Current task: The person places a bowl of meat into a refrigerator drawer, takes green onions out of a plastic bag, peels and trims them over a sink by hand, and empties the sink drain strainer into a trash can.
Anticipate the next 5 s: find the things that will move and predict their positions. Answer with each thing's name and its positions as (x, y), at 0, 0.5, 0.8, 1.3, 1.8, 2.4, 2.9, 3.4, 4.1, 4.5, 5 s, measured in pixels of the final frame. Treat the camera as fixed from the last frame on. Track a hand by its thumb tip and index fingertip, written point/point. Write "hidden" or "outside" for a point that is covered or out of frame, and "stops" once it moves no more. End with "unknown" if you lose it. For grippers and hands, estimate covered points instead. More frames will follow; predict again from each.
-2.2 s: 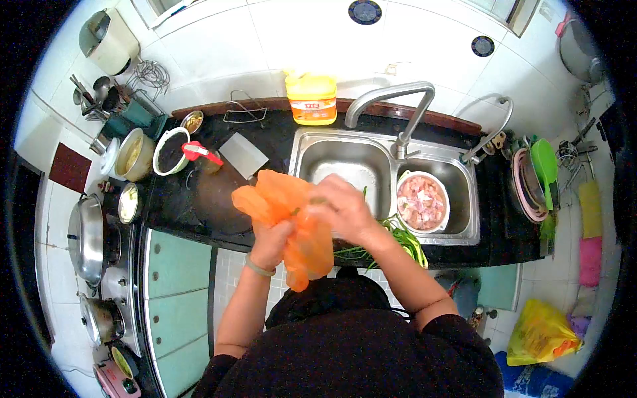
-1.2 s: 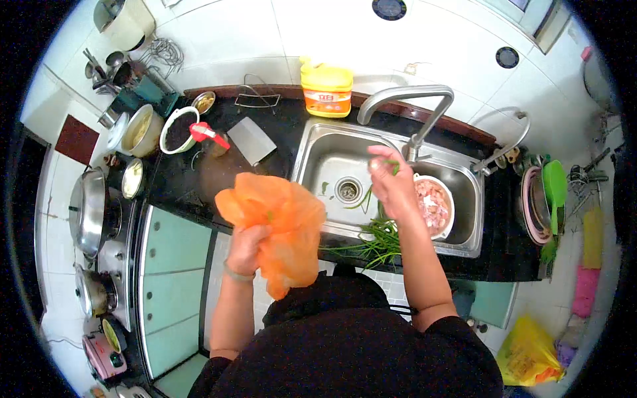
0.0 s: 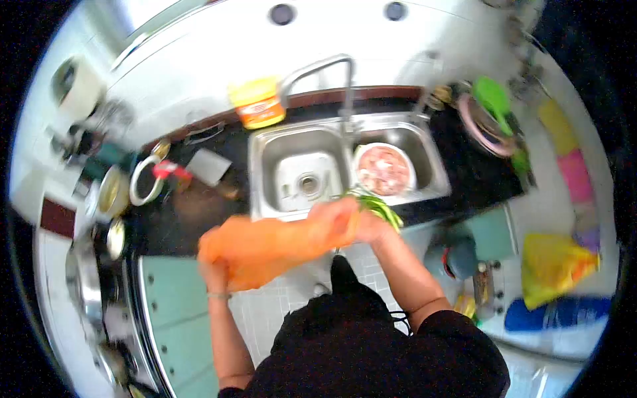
orange plastic bag: (274, 245) (377, 284) (461, 268) (580, 265) (578, 269) (578, 269) (578, 269) (578, 269) hidden hidden hidden
bunch of untrimmed green onions: (374, 207) (374, 207) (374, 207) (374, 207) (374, 207) (374, 207) (374, 207) (365, 194) (350, 177) (312, 138) (312, 138)
bunch of peeled green onions: hidden hidden hidden hidden hidden hidden (272, 290) (274, 217) (311, 158) (258, 142) (258, 148)
single green onion leaf: (409, 231) (469, 283) (493, 306) (579, 298) (541, 305) (403, 299) (272, 290) (274, 217) (251, 170) (241, 146) (239, 152)
left hand: (221, 249)/(214, 239) (386, 285)/(391, 266) (467, 259)/(473, 259) (519, 287)/(521, 280) (479, 281)/(478, 276) (379, 277)/(388, 271) (244, 270)/(253, 265) (285, 206)/(287, 203) (311, 150)/(312, 145) (246, 125)/(251, 127) (255, 142)/(260, 132)
right hand: (322, 244)/(312, 234) (406, 271)/(400, 263) (464, 311)/(474, 283) (587, 267)/(592, 263) (581, 272)/(585, 265) (408, 323)/(401, 320) (397, 234)/(403, 235) (398, 198)/(401, 191) (388, 198)/(391, 194) (355, 157)/(357, 150) (258, 148)/(260, 147)

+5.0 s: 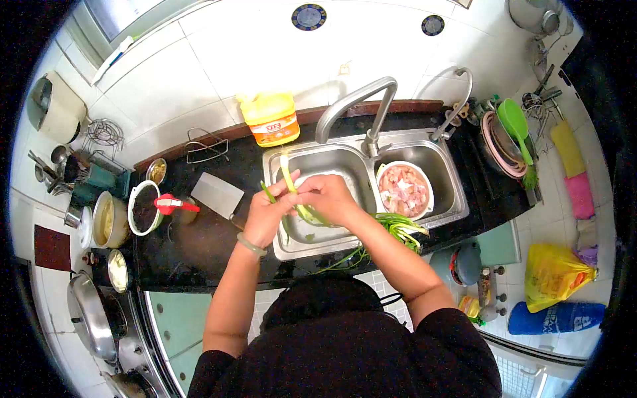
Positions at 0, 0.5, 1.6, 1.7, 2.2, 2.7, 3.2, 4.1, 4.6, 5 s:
bunch of peeled green onions: (297, 197) (305, 207) (294, 209) (296, 209) (302, 213) (256, 209) (259, 202) (256, 194) (259, 193) (229, 195)
single green onion leaf: (275, 204) (283, 210) hidden hidden hidden (242, 217) (245, 215) (240, 208) (244, 206) (211, 206)
left hand: (295, 193)/(297, 176) (302, 206)/(305, 187) (296, 205)/(299, 199) (298, 206)/(301, 199) (299, 204)/(305, 203) (237, 190)/(241, 190) (230, 186)/(238, 185) (226, 182)/(234, 184) (228, 175)/(236, 178) (194, 172)/(202, 173)
right hand: (296, 197)/(298, 194) (320, 179)/(320, 182) (312, 193)/(312, 194) (316, 190)/(313, 189) (321, 190)/(318, 186) (342, 181)/(339, 168) (318, 189)/(314, 187) (330, 195)/(324, 196) (318, 192)/(313, 190) (336, 200)/(335, 206)

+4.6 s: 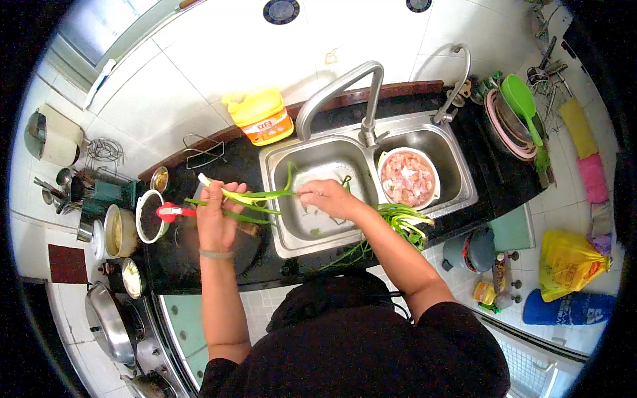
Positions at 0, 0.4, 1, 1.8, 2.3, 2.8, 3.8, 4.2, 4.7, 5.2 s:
bunch of untrimmed green onions: (398, 222) (398, 222) (398, 222) (405, 225) (396, 225) (381, 231) stops
bunch of peeled green onions: (244, 199) (215, 203) (244, 213) (385, 228) (380, 227) (339, 215) (311, 223) (313, 219) (309, 217) (300, 209)
single green onion leaf: (231, 213) (199, 216) hidden hidden hidden hidden hidden hidden hidden hidden
left hand: (212, 184)/(220, 185) (178, 186)/(187, 185) (218, 190)/(227, 193) (387, 232)/(394, 224) (374, 233)/(377, 225) (340, 204)/(348, 198) (318, 226)/(318, 218) (315, 225)/(314, 217) (305, 224)/(309, 215) (294, 210)/(296, 206)
right hand: (304, 192)/(301, 190) (326, 198)/(327, 204) (427, 196)/(428, 196) (424, 238)/(427, 237) (409, 225)/(412, 218) (372, 214)/(376, 202) (350, 192)/(353, 190) (334, 210)/(332, 200) (330, 209)/(328, 209) (339, 185)/(335, 185)

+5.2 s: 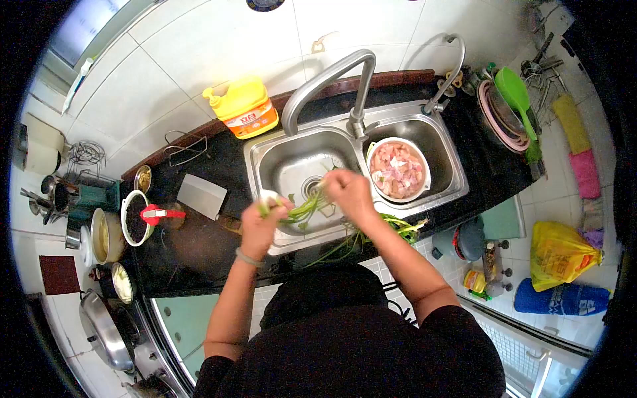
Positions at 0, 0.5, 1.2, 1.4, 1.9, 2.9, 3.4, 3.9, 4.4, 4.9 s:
bunch of peeled green onions: (289, 209) (232, 213) (258, 212) (259, 215) (215, 215) (233, 214) (268, 221) (355, 226) (305, 244) (244, 212)
left hand: (282, 209)/(285, 205) (212, 200)/(216, 198) (257, 196)/(252, 197) (245, 192)/(246, 194) (179, 201)/(190, 193) (200, 199)/(206, 186) (257, 190)/(262, 187) (361, 229)/(360, 215) (310, 221)/(312, 219) (242, 201)/(244, 201)
right hand: (329, 182)/(325, 181) (336, 181)/(331, 172) (282, 211)/(287, 211) (298, 185)/(299, 186) (349, 157)/(347, 147) (436, 183)/(434, 174) (423, 236)/(425, 231) (386, 202)/(384, 205) (339, 244)/(337, 235) (352, 233)/(351, 224)

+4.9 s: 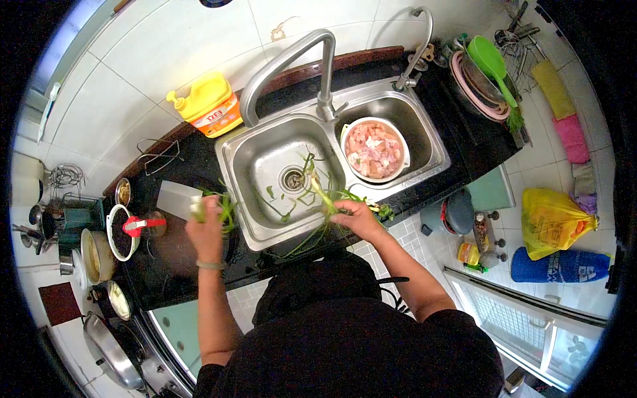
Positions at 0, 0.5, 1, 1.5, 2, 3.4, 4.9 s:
bunch of peeled green onions: (217, 211) (262, 197) (246, 199) (248, 212) (260, 220) (255, 214) (215, 207)
left hand: (212, 200)/(216, 200) (240, 183)/(243, 180) (230, 181)/(236, 174) (259, 207)/(252, 183) (261, 209)/(257, 203) (258, 213)/(252, 209) (208, 191)/(206, 192)
right hand: (330, 219)/(329, 210) (343, 225)/(339, 211) (303, 181)/(301, 170) (261, 195)/(266, 189) (294, 146)/(293, 146) (273, 184)/(269, 179) (235, 192)/(235, 186)

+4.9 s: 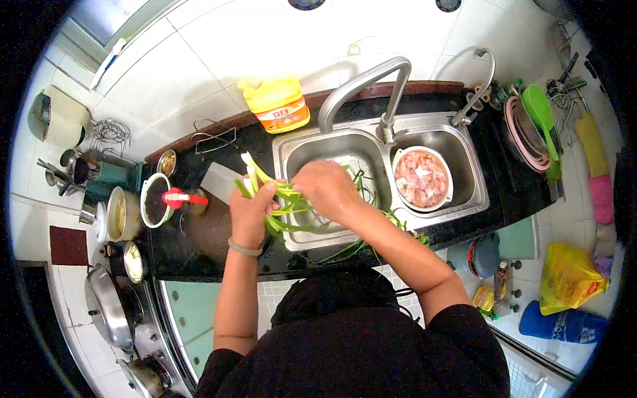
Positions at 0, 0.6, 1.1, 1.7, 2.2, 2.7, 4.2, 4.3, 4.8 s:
bunch of peeled green onions: (276, 199) (249, 198) (243, 200) (257, 202) (266, 198) (256, 197) (258, 203) (254, 202) (261, 217)
left hand: (272, 183)/(269, 183) (224, 184)/(229, 177) (210, 186)/(224, 178) (232, 184)/(242, 177) (238, 179)/(245, 171) (235, 181)/(236, 175) (224, 181)/(234, 179) (218, 181)/(229, 179) (222, 189)/(236, 189)
right hand: (298, 190)/(300, 184) (383, 120)/(379, 125) (323, 179)/(320, 175) (325, 171)/(325, 166) (353, 175)/(349, 164) (359, 186)/(355, 187) (406, 151)/(403, 146) (397, 157)/(392, 153) (335, 176)/(328, 167)

